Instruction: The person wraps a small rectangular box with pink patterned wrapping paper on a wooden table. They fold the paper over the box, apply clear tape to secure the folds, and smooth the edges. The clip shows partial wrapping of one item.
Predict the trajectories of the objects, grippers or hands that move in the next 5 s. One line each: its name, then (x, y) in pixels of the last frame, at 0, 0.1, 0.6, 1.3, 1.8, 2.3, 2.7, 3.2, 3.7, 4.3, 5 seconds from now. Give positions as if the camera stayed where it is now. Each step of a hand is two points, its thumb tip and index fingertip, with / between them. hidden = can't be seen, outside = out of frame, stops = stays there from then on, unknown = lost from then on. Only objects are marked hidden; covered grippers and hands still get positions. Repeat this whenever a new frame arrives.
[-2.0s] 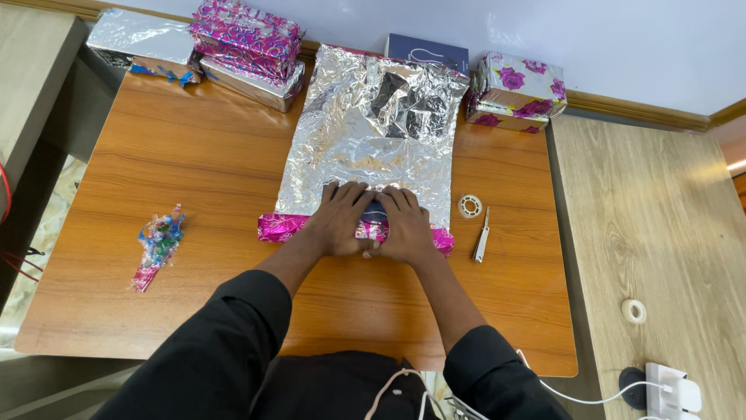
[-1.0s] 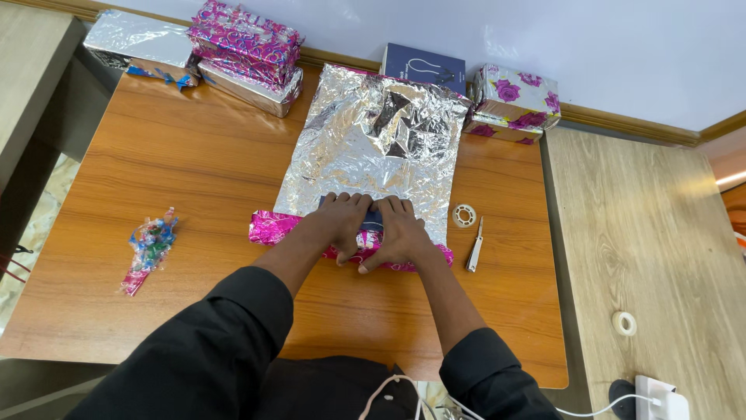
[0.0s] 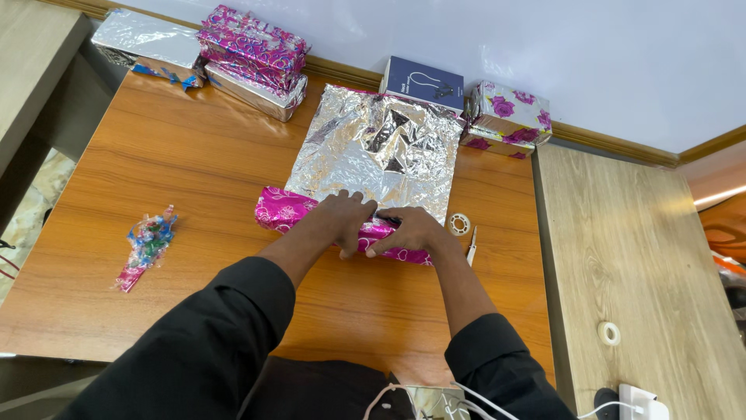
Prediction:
pink patterned foil wrapping paper: (366, 181) (370, 182) (362, 191) (360, 201) (363, 211) (355, 220) stops
left hand: (342, 258)/(369, 211) (342, 253)/(367, 214) (336, 258)/(360, 224) (333, 258)/(351, 236) (345, 268)/(352, 234) (338, 267)/(339, 255) (347, 258)/(354, 231) (346, 259)/(349, 236) (357, 252)/(350, 223) (316, 224)/(303, 211) (268, 211)/(253, 201)
right hand: (373, 259)/(382, 215) (374, 259)/(383, 216) (365, 273)/(371, 231) (357, 272)/(371, 229) (361, 273)/(374, 229) (362, 286)/(375, 232) (364, 272)/(376, 219) (360, 269)/(372, 232) (359, 267)/(372, 227) (363, 303)/(361, 236) (364, 300)/(361, 235)

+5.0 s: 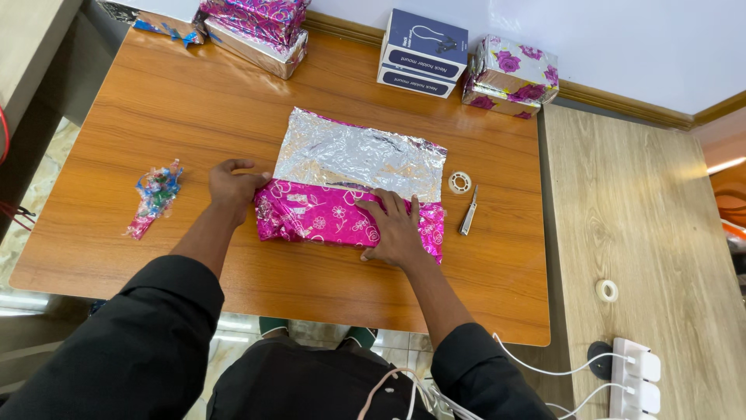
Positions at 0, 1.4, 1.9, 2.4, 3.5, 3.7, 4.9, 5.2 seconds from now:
left hand: (268, 177)/(253, 167) (241, 175)/(242, 178) (279, 238)/(281, 220) (333, 200)/(341, 178) (369, 228)/(377, 196) (372, 228)/(379, 196) (382, 236)/(380, 193) (383, 235)/(381, 192)
right hand: (362, 265)/(359, 202) (363, 265)/(360, 205) (362, 263)/(361, 204) (359, 265)/(359, 205) (457, 210)/(462, 208) (459, 212)/(454, 215) (438, 220)/(438, 219) (438, 224)/(436, 223)

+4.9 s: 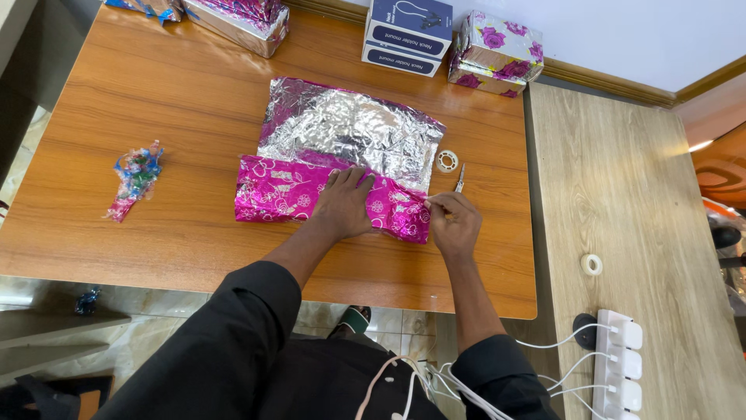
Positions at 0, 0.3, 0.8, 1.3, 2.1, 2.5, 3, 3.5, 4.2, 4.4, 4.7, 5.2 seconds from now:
pink patterned foil wrapping paper: (344, 163) (344, 164) (342, 170) (342, 161) (344, 167) (344, 167) (354, 176) (353, 173) (351, 172) (349, 172) (354, 171) (344, 169)
small scrap of clear tape: (427, 201) (426, 206) (427, 208) (438, 205) (352, 181) (349, 182) (235, 171) hidden hidden hidden hidden hidden
left hand: (373, 218)/(371, 174) (374, 217)/(372, 174) (370, 215)/(371, 174) (377, 215)/(370, 174) (352, 186)/(337, 169) (344, 184)/(338, 181) (234, 172)/(233, 183) (151, 189)/(153, 200) (151, 192)/(137, 208) (164, 192)/(126, 192) (323, 194)/(324, 171) (333, 186)/(338, 174)
right hand: (430, 200)/(429, 199) (430, 205)/(428, 203) (428, 209)/(430, 205) (442, 203)/(446, 200) (361, 193)/(359, 180) (359, 195)/(355, 182) (326, 197)/(358, 181) (325, 198)/(358, 182) (324, 196)/(357, 180) (322, 197)/(355, 181) (330, 199)/(355, 179) (351, 255)/(346, 186)

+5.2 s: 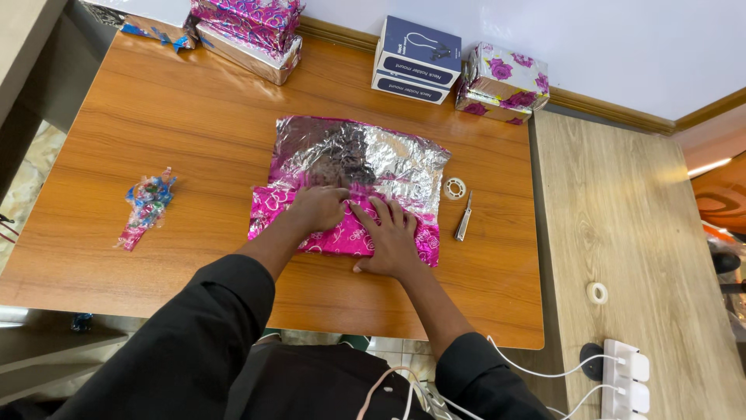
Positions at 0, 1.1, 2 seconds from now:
left hand: (341, 207)/(345, 194) (256, 180)/(250, 179) (328, 269)/(346, 202)

